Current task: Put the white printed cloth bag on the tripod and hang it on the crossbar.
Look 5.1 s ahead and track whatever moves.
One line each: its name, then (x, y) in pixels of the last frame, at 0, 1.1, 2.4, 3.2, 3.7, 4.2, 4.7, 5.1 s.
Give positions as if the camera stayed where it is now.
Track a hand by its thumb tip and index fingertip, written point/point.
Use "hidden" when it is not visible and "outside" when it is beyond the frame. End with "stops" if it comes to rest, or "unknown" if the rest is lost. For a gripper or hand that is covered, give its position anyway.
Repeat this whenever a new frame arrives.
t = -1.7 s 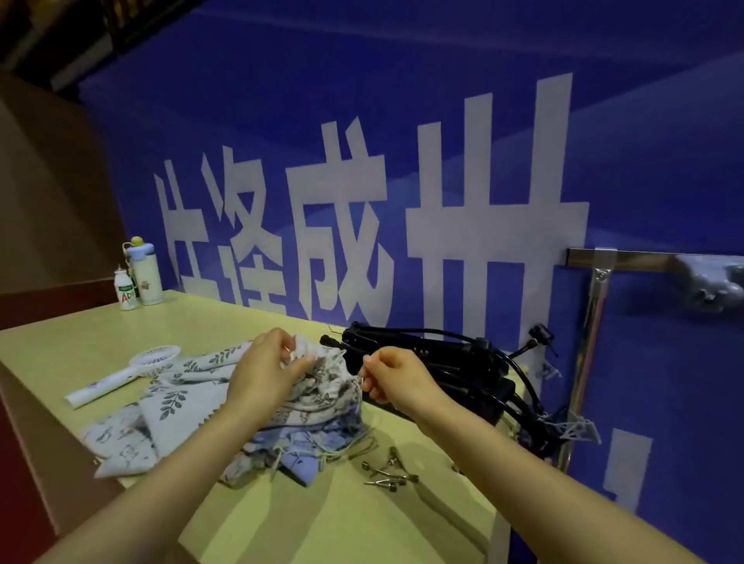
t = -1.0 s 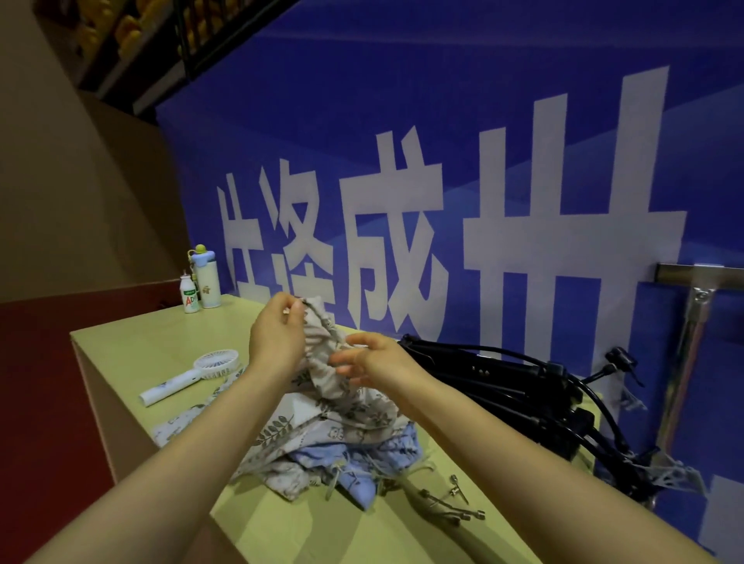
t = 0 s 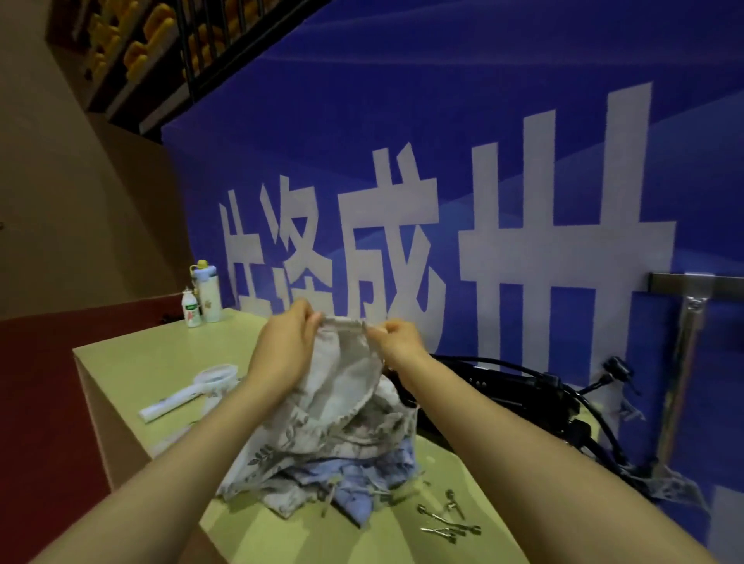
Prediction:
white leaf-print drawstring bag: (314, 401) (298, 414) (339, 397) (336, 405) (340, 406) (329, 400) (320, 408) (288, 374)
black hand pump (tripod): (506, 390) (506, 390) (506, 390) (490, 395) (465, 341) (446, 387) (440, 379) (439, 373)
left hand: (315, 308)/(309, 324) (372, 354)/(368, 371) (318, 300)/(324, 314) (328, 317)/(334, 332) (306, 315)/(313, 332) (314, 288)/(315, 302) (343, 294)/(336, 308) (401, 321)/(395, 328)
right hand: (363, 320)/(377, 341) (457, 478)/(456, 476) (399, 335)/(397, 347) (465, 406)/(469, 398) (455, 353)/(467, 334) (453, 409)/(451, 371) (432, 386)/(433, 357) (417, 369)/(415, 351)

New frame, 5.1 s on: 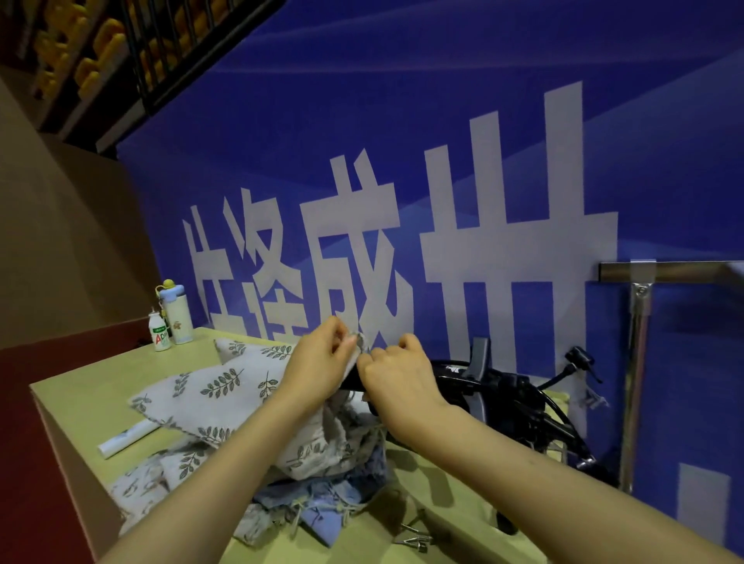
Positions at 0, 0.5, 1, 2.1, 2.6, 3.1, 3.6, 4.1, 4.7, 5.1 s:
white leaf-print drawstring bag: (238, 395) (234, 406) (292, 425) (271, 402) (305, 366) (358, 359) (616, 422) outside outside outside
black hand pump (tripod): (389, 381) (353, 369) (355, 335) (274, 275) (264, 211) (355, 231) (588, 209) outside outside outside
left hand: (356, 329)/(350, 338) (351, 386)/(347, 369) (339, 365)/(334, 349) (283, 312)/(268, 294) (257, 232)/(275, 259) (299, 205)/(333, 206) (489, 185)/(517, 203) outside/(721, 292) (701, 331)/(678, 355) (690, 349)/(658, 368)
right hand: (375, 377)/(373, 359) (359, 378)/(349, 355) (456, 285)/(445, 326) (325, 289)/(315, 293) (325, 200)/(317, 194) (404, 166)/(388, 172) (600, 151)/(590, 144) outside outside outside

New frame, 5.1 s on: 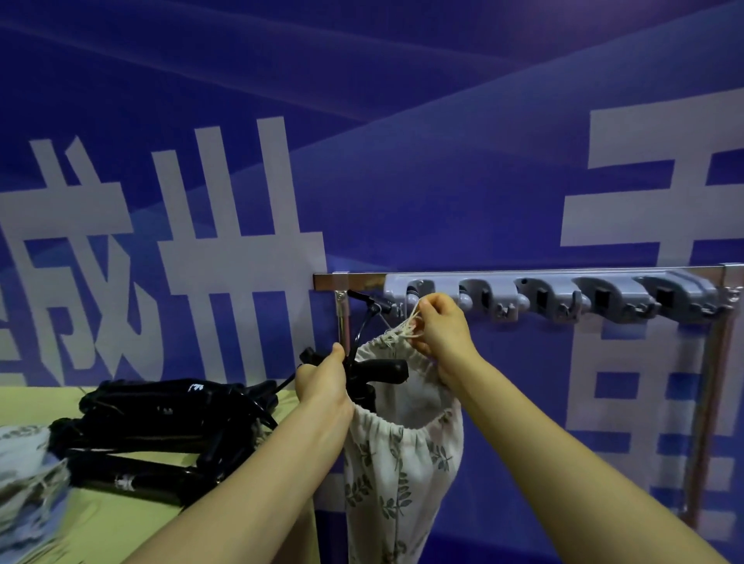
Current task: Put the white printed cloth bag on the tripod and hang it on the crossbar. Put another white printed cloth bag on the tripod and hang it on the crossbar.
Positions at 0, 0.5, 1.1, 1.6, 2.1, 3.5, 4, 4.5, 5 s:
white leaf-print drawstring bag: (401, 465) (416, 461) (450, 456) (404, 444) (394, 467) (313, 503) stops
white leaf-print drawstring bag: (21, 454) hidden hidden hidden hidden outside outside outside outside
black hand pump (tripod): (363, 384) (380, 390) (421, 395) (370, 376) (378, 412) (332, 459) stops
small metal inflation needle: hidden hidden hidden hidden hidden outside outside (21, 489) hidden
left hand: (339, 344)/(330, 360) (357, 345)/(354, 366) (392, 355)/(385, 373) (333, 342)/(331, 360) (358, 369)/(358, 380) outside outside outside outside
right hand: (423, 304)/(415, 311) (432, 290)/(435, 287) (462, 305)/(457, 307) (390, 273)/(388, 274) (405, 309)/(399, 311) (82, 552)/(70, 552) (80, 549)/(83, 552) (38, 474)/(20, 492) outside

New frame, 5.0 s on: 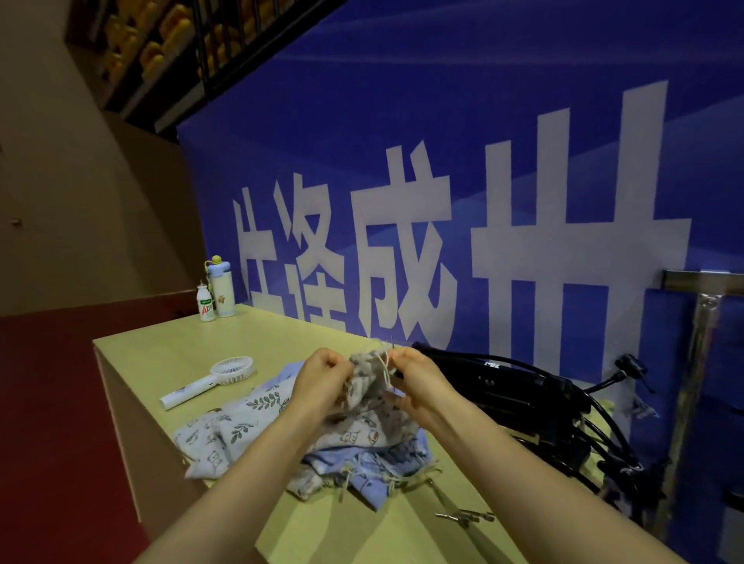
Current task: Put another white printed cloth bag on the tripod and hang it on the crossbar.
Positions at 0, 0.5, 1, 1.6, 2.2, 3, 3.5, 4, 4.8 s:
white leaf-print drawstring bag: (262, 413) (293, 407) (320, 386) (317, 386) (344, 400) (363, 401) (360, 404) (353, 403) (339, 400)
black hand pump (tripod): (494, 381) (494, 381) (494, 381) (494, 381) (494, 381) (484, 372) (489, 372) (476, 331) (432, 343)
left hand: (348, 365)/(344, 368) (369, 346)/(369, 364) (294, 328)/(310, 350) (331, 296)/(329, 316) (326, 308)/(329, 327) (345, 325)/(356, 347) (349, 329)/(356, 352) (327, 318)/(340, 341) (340, 292)/(335, 310)
right hand: (387, 356)/(379, 360) (383, 346)/(373, 353) (399, 384)/(387, 365) (356, 386)/(354, 387) (385, 337)/(369, 335) (484, 384)/(490, 363) (487, 383)/(496, 364) (478, 336)/(493, 322) (457, 355)/(453, 326)

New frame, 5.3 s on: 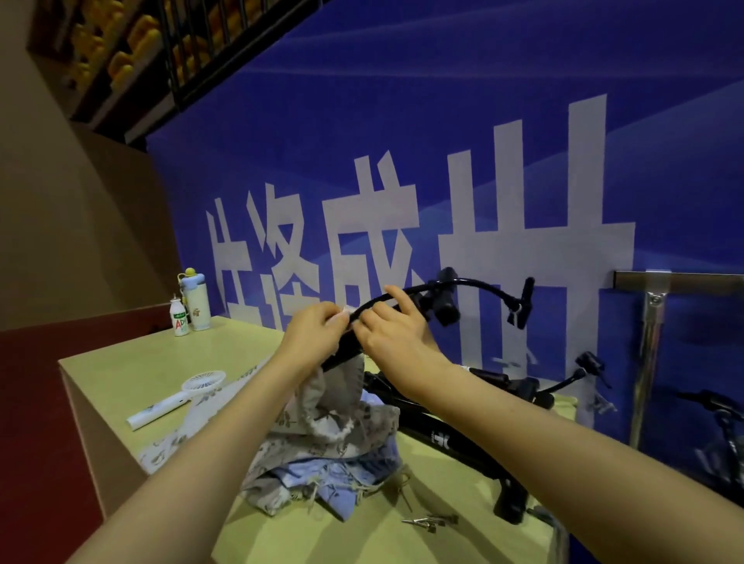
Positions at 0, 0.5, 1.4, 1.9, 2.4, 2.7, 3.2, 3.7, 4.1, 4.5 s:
white leaf-print drawstring bag: (305, 407) (314, 399) (287, 351) (302, 342) (434, 374) (639, 419) outside outside outside outside
black hand pump (tripod): (366, 335) (340, 288) (297, 266) (337, 265) (427, 234) (618, 218) outside outside outside outside
left hand: (348, 309)/(345, 327) (332, 329)/(316, 317) (270, 266)/(281, 257) (323, 190)/(326, 235) (421, 177)/(422, 204) (551, 172)/(566, 191) outside outside outside outside
right hand: (368, 343)/(365, 330) (338, 329)/(337, 326) (345, 246)/(335, 242) (335, 208)/(320, 217) (422, 178)/(403, 187) (585, 166)/(564, 181) outside outside outside outside

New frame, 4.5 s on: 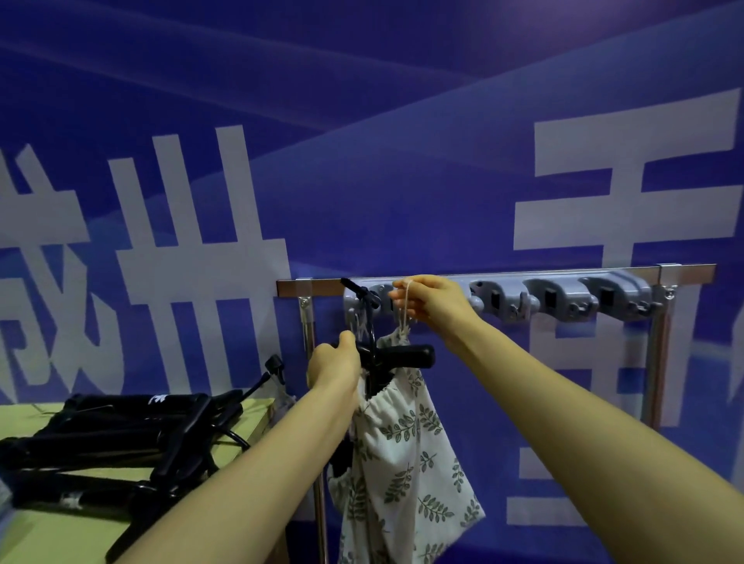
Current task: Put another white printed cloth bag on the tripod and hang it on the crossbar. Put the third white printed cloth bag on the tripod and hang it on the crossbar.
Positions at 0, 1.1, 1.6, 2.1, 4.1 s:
white leaf-print drawstring bag: (405, 465) (400, 493) (393, 497) (393, 497) hidden
black hand pump (tripod): (381, 366) (411, 434) (379, 402) (379, 402) hidden
left hand: (343, 334)/(351, 353) (388, 389)/(380, 398) (223, 384)/(222, 397) outside outside
right hand: (405, 286)/(393, 287) (415, 332)/(412, 334) (265, 344)/(269, 353) outside/(29, 563) outside

